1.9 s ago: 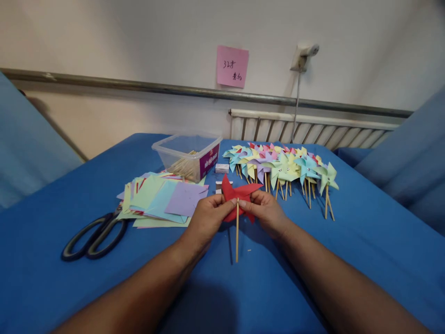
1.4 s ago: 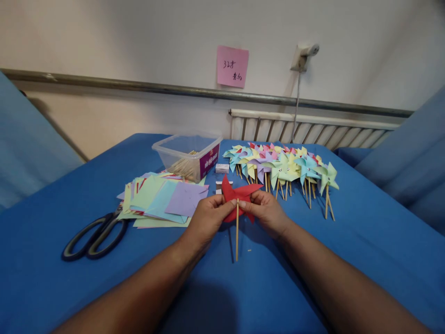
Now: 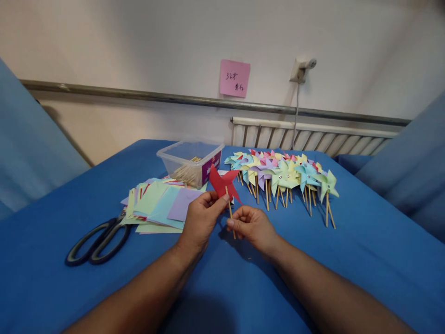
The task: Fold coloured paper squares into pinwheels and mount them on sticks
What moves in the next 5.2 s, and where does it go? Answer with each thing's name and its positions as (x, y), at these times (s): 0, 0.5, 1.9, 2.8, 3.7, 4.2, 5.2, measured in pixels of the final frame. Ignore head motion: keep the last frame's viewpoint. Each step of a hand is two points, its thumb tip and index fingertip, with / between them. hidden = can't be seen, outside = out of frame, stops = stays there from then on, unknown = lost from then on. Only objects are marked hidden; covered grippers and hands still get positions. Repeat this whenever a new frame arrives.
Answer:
red paper pinwheel on a stick: (225, 186) (236, 182) (229, 202) stops
right hand: (225, 220)/(232, 223) (232, 208)/(232, 216) (227, 222)/(236, 199) (234, 216)/(238, 189) (231, 219)/(241, 186) (233, 217)/(241, 190) (235, 213)/(239, 197)

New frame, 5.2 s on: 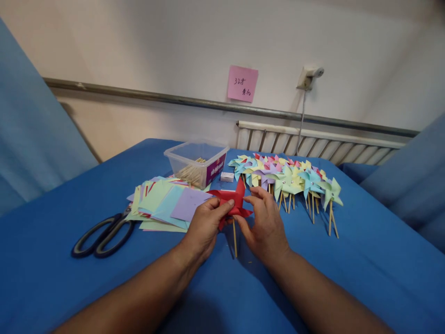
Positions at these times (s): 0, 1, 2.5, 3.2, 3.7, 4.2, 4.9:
left hand: (235, 200)/(233, 206) (236, 200)/(235, 209) (235, 202)/(233, 207) (229, 197)/(230, 206) (221, 191)/(228, 198) (225, 190)/(235, 203) (229, 194)/(234, 208)
right hand: (239, 214)/(243, 199) (234, 216)/(247, 191) (229, 230)/(236, 198) (224, 222)/(229, 225) (222, 224)/(225, 226) (231, 218)/(228, 223) (232, 221)/(231, 232)

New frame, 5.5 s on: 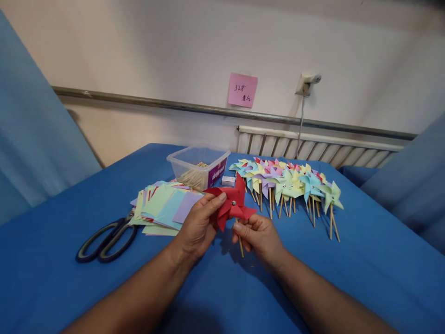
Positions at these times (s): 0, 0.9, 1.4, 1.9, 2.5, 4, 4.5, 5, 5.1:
red paper pinwheel on a stick: (234, 203) (238, 200) (239, 196) (231, 191) (294, 183) (304, 188) stops
purple paper square: (188, 207) (188, 207) (188, 207) (188, 207) (188, 207) (188, 207) (188, 207) (198, 210) (199, 210)
small open box of pins: hidden hidden hidden hidden (234, 197) (228, 202) stops
left hand: (227, 195)/(230, 192) (233, 200)/(233, 198) (236, 198)/(235, 197) (231, 194)/(226, 192) (235, 198)/(236, 195) (245, 238)/(253, 236) (222, 211)/(224, 211) (195, 210)/(191, 193) (193, 209)/(190, 192)
right hand: (232, 224)/(235, 232) (233, 220)/(236, 225) (231, 218)/(233, 223) (224, 225)/(232, 225) (289, 208)/(289, 214) (238, 205)/(241, 198) (238, 207)/(239, 206) (235, 213)/(234, 210) (239, 211)/(238, 209)

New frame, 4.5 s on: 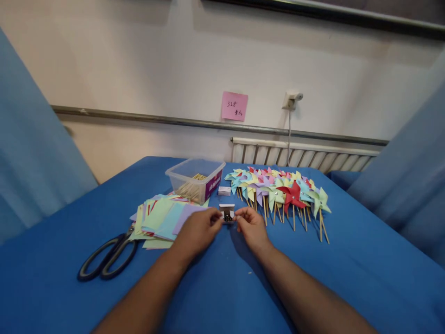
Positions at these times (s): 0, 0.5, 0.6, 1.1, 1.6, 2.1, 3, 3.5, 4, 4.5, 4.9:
purple paper square: (189, 216) (198, 221) (199, 222) (202, 206) (229, 219) (230, 213) (226, 209) stops
left hand: (221, 221)/(222, 221) (195, 221)/(190, 205) (193, 221)/(190, 204) (198, 200)/(195, 201) (222, 207)/(218, 209) (227, 212)/(228, 207) (225, 210)/(226, 205) (224, 210)/(225, 202) (228, 213)/(229, 207) (233, 219)/(232, 211) (232, 219)/(231, 214)
right hand: (236, 216)/(237, 215) (233, 222)/(232, 220) (237, 220)/(236, 218) (234, 216)/(234, 216) (233, 214)/(232, 222) (235, 212)/(235, 217) (236, 214)/(237, 214) (230, 226)/(226, 220) (232, 220)/(233, 225) (232, 218)/(234, 226) (232, 218)/(236, 219)

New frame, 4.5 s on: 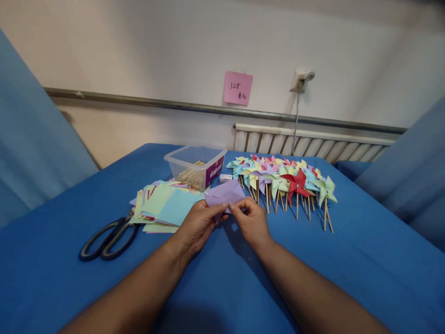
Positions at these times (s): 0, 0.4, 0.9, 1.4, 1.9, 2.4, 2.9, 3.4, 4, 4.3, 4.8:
purple paper square: (225, 195) (224, 195) (231, 207) (238, 197) (234, 201) (231, 203) (221, 198) (220, 200) (223, 203) stops
left hand: (232, 205)/(231, 198) (231, 205)/(230, 201) (235, 210)/(233, 200) (220, 193)/(229, 199) (233, 205)/(231, 208) (232, 208)/(229, 207) (221, 203)/(222, 194) (222, 205)/(225, 196) (228, 207)/(222, 209) stops
right hand: (231, 205)/(233, 213) (231, 205)/(236, 206) (230, 207)/(237, 196) (241, 197)/(243, 191) (237, 200)/(240, 194) (235, 202)/(237, 195) (231, 212)/(228, 204) (225, 214)/(224, 210) (232, 208)/(234, 216) stops

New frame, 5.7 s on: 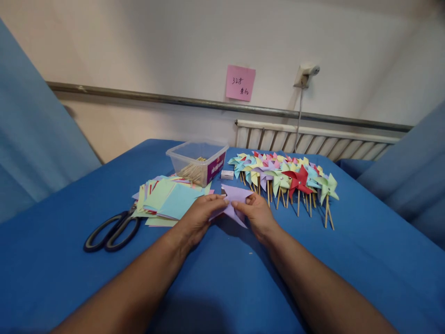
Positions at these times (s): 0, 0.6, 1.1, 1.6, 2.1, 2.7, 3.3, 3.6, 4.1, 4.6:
purple paper square: (233, 203) (235, 199) (228, 198) (226, 198) (225, 199) (225, 205) (225, 207) (225, 207) (230, 217) (230, 226)
left hand: (229, 203)/(227, 204) (236, 203)/(236, 197) (225, 198)/(226, 191) (223, 199)/(226, 190) (225, 201)/(228, 192) (231, 204)/(231, 197) (233, 206)/(233, 197) (233, 206)/(233, 196) (230, 218)/(235, 211) (229, 227)/(236, 222)
right hand: (232, 202)/(235, 193) (236, 196)/(241, 190) (242, 196)/(248, 181) (229, 209)/(227, 203) (228, 209)/(228, 209) (232, 208)/(237, 213) (231, 209)/(237, 213) (231, 209)/(236, 214) (233, 210)/(234, 197) (233, 221)/(230, 192)

